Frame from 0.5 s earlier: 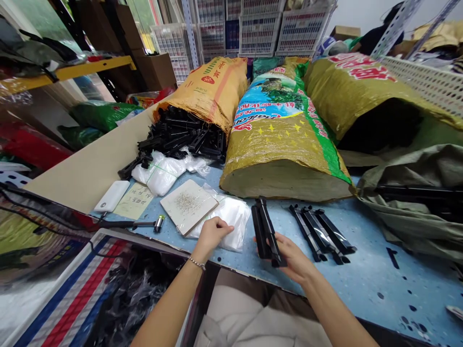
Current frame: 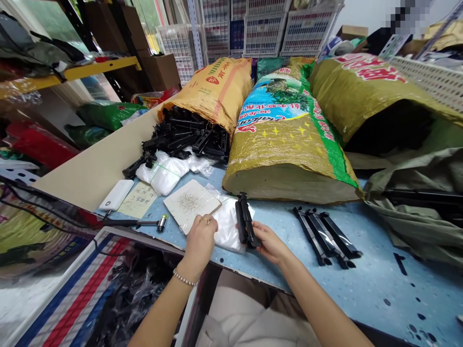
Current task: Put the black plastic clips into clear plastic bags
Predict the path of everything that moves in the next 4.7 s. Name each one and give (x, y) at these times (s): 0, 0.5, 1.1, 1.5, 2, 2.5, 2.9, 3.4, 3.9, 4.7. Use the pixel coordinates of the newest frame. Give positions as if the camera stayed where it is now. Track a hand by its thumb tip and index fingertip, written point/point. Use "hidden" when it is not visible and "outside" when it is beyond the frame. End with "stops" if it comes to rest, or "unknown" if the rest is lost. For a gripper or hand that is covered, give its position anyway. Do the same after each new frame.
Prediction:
bunch of black plastic clips: (245, 221) (246, 241) hidden hidden hidden hidden hidden hidden hidden hidden
bunch of black plastic clips: (313, 235) (313, 235) (313, 235) (287, 232) (247, 201) (243, 201) (239, 245) (245, 248) (224, 260) hidden
bunch of black plastic clips: (337, 236) (337, 236) (337, 236) (337, 236) (337, 236) (337, 236) (337, 236) (337, 236) (337, 236) (311, 235)
clear plastic bag: (225, 223) (233, 229) hidden hidden hidden hidden hidden hidden hidden hidden
clear plastic bag: hidden hidden hidden (233, 221) (233, 228) (226, 225) (229, 221) (231, 225) (217, 249) hidden
left hand: (214, 229)/(219, 233) (230, 257)/(247, 234) (180, 278)/(191, 266) (235, 230)/(237, 233) (233, 229)/(225, 227) (211, 227)/(215, 229) (212, 232)/(222, 210) (213, 243)/(224, 215) (225, 303)/(242, 285) (238, 228)/(234, 230)
right hand: (244, 227)/(243, 229) (244, 248)/(241, 256) (325, 246)/(324, 235) (296, 244)/(291, 235) (250, 217)/(247, 214) (243, 215)/(241, 211) (253, 256)/(239, 258) (252, 253)/(239, 255) (260, 277)/(250, 258) (313, 243)/(305, 243)

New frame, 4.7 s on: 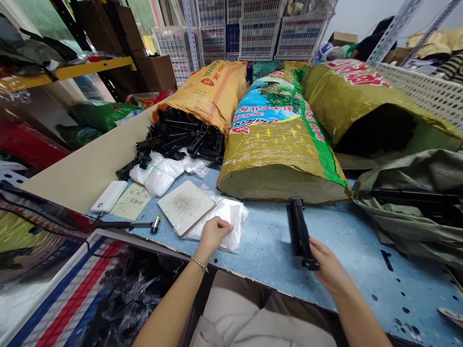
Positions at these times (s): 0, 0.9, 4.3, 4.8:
bunch of black plastic clips: (301, 233) (247, 204) hidden hidden
bunch of black plastic clips: hidden hidden (278, 207) (294, 244)
left hand: (231, 228)/(227, 230) (221, 225)/(213, 225) unknown
right hand: (304, 242)/(297, 242) (245, 214)/(241, 217) (282, 189)/(281, 187) (320, 265)/(304, 248)

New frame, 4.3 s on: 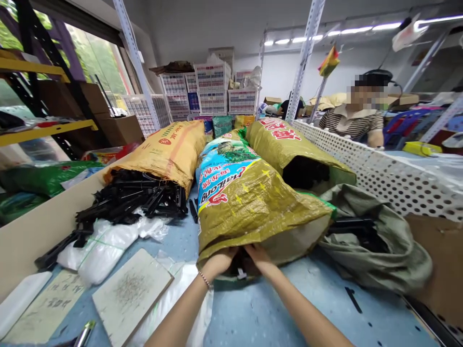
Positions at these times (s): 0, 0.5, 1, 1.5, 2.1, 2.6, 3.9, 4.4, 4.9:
bunch of black plastic clips: (241, 264) (255, 322) outside outside outside (234, 334) (228, 327) (228, 327) hidden
bunch of black plastic clips: hidden hidden (256, 286) (256, 286) (256, 286) (252, 278) outside outside outside
right hand: (242, 242)/(241, 238) outside/(269, 324) (276, 328)/outside (273, 340)/outside outside (253, 288)/(258, 270) outside outside outside

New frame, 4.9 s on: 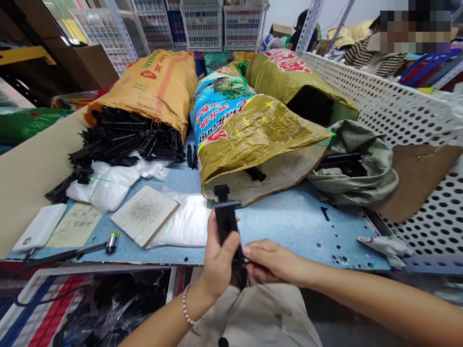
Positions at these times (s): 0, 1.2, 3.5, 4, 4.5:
bunch of black plastic clips: (229, 231) (231, 233) (239, 238) (239, 227) (239, 227)
bunch of black plastic clips: hidden hidden hidden (259, 190) (245, 225)
left hand: (233, 225)/(233, 218) (228, 223)/(222, 210) (229, 229)/(226, 215) (242, 223)/(239, 209) (233, 222)/(240, 206)
right hand: (246, 251)/(247, 268) (260, 175)/(256, 175) (226, 162)/(226, 156) (273, 215)/(269, 216) (269, 240)/(267, 255)

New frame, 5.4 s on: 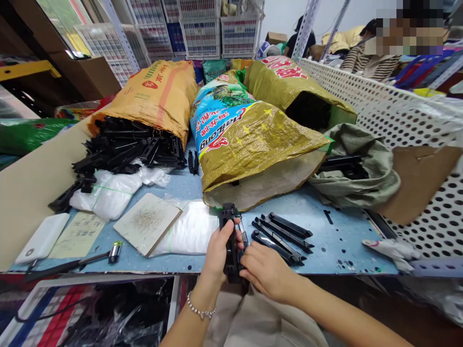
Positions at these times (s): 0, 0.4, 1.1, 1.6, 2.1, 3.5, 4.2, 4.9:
bunch of black plastic clips: (231, 243) (229, 255) (236, 265) (226, 253) (227, 250) (237, 238) (239, 237) (243, 236)
bunch of black plastic clips: hidden hidden hidden hidden hidden hidden (246, 250) (222, 242)
left hand: (232, 221)/(238, 221) (234, 234)/(239, 233) (237, 231)/(245, 236) (228, 226)/(236, 227) (229, 229)/(233, 225) (227, 226)/(221, 215) (257, 236)/(251, 229) (224, 224)/(224, 229)
right hand: (242, 276)/(243, 275) (242, 286)/(244, 287) (249, 302)/(250, 296) (243, 287)/(246, 288) (241, 281)/(246, 288) unknown

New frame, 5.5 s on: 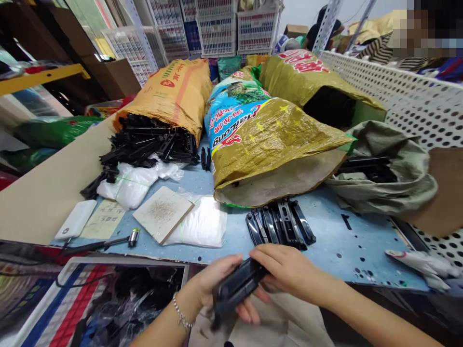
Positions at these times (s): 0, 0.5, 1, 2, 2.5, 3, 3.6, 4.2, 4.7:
bunch of black plastic clips: (257, 227) (257, 227) (257, 227) (257, 227) (257, 227) (257, 227) (242, 247) (227, 223) (214, 223)
bunch of black plastic clips: (237, 287) (248, 226) (231, 220) (216, 217) (222, 244) (203, 244) hidden hidden hidden
clear plastic bag: hidden (212, 225) (207, 223) (202, 223) (205, 221) (202, 236) hidden hidden hidden
left hand: (240, 249)/(254, 277) (209, 227)/(211, 231) (207, 226)/(205, 231) (196, 229)/(201, 228) (194, 235)/(200, 212) (210, 283)/(225, 261) (191, 282)/(197, 282) (208, 231)/(212, 233) (192, 237)/(187, 245)
right hand: (265, 273)/(250, 256) (247, 245)/(246, 236) (232, 237)/(231, 232) (216, 227)/(214, 228) (233, 244)/(223, 257) (223, 280)/(214, 255) (256, 226)/(243, 227) (237, 233)/(230, 228) (225, 233)/(222, 238)

